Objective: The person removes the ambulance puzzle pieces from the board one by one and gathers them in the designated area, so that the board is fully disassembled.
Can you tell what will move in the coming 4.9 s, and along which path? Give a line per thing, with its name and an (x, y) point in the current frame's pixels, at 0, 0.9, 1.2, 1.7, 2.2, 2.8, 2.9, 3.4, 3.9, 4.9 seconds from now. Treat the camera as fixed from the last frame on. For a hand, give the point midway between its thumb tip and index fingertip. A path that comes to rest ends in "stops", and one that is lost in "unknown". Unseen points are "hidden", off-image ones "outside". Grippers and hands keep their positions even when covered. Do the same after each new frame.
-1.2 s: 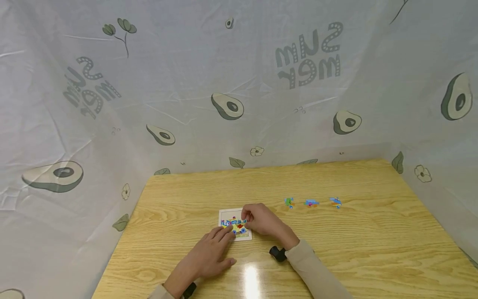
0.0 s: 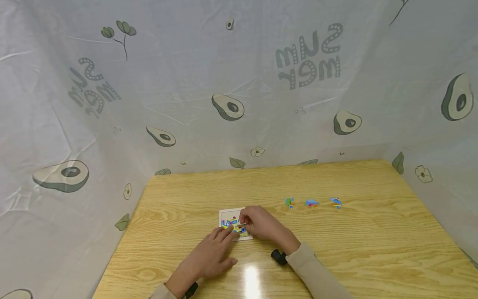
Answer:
yellow puzzle piece with red emblem and blue windows: (241, 224) (241, 225) (241, 225) (242, 224) (242, 225) (241, 225) (241, 225) (241, 226) (243, 224) (281, 200)
right hand: (249, 226) (250, 226) (250, 226) (248, 222) (248, 221) (247, 223) (247, 223) (251, 233) (250, 223) (289, 199)

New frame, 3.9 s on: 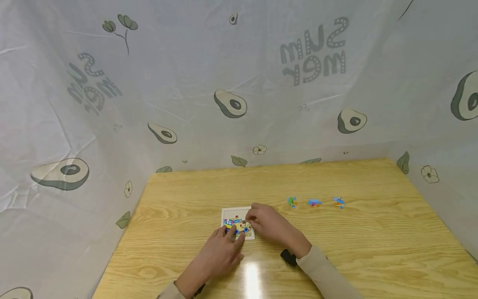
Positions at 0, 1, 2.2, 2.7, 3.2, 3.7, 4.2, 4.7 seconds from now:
yellow puzzle piece with red emblem and blue windows: (245, 223) (284, 199) (343, 211) (346, 215) stops
right hand: (252, 222) (292, 197) (352, 208) (356, 213) (356, 214) (357, 213) (354, 216) (353, 216)

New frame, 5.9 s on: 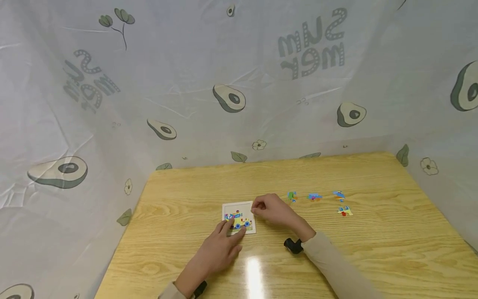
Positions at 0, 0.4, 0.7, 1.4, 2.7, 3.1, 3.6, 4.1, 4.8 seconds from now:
yellow puzzle piece with red siren: (238, 217) (237, 217) (237, 217) (238, 217) (237, 217) (238, 215) (239, 218) (252, 220) (295, 215)
right hand: (257, 211) (242, 216) (242, 219) (246, 220) (243, 214) (242, 213) (246, 216) (259, 215) (301, 212)

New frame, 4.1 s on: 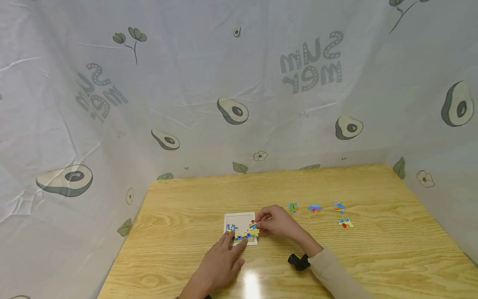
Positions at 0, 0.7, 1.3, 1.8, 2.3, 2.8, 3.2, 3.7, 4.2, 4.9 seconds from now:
yellow puzzle piece with red siren: (254, 229) (296, 224) (315, 227) (322, 227) (322, 226) (322, 225) stops
right hand: (261, 224) (302, 221) (321, 223) (328, 223) (328, 222) (326, 224) (326, 226) (325, 225) (296, 215) (241, 226)

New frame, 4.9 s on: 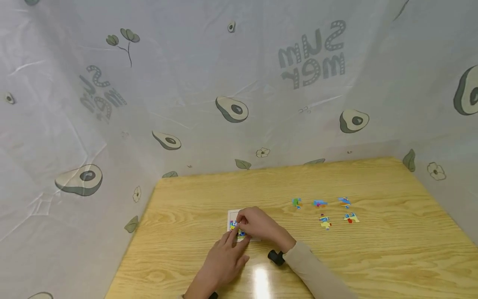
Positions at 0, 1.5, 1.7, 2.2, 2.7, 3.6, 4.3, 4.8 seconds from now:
puzzle piece with blue ambulance windshield: (234, 224) (234, 226) (234, 226) (234, 228) (234, 228) (246, 212) (268, 212) (287, 215)
right hand: (243, 225) (242, 223) (242, 225) (242, 229) (241, 227) (253, 210) (276, 210) (295, 214)

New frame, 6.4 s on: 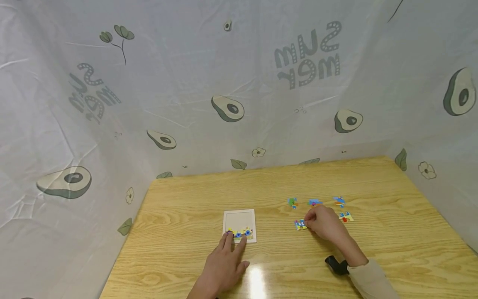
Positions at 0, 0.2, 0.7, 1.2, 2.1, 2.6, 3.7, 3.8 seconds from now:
right hand: (309, 224) (310, 225) (310, 225) (286, 217) (253, 235) stops

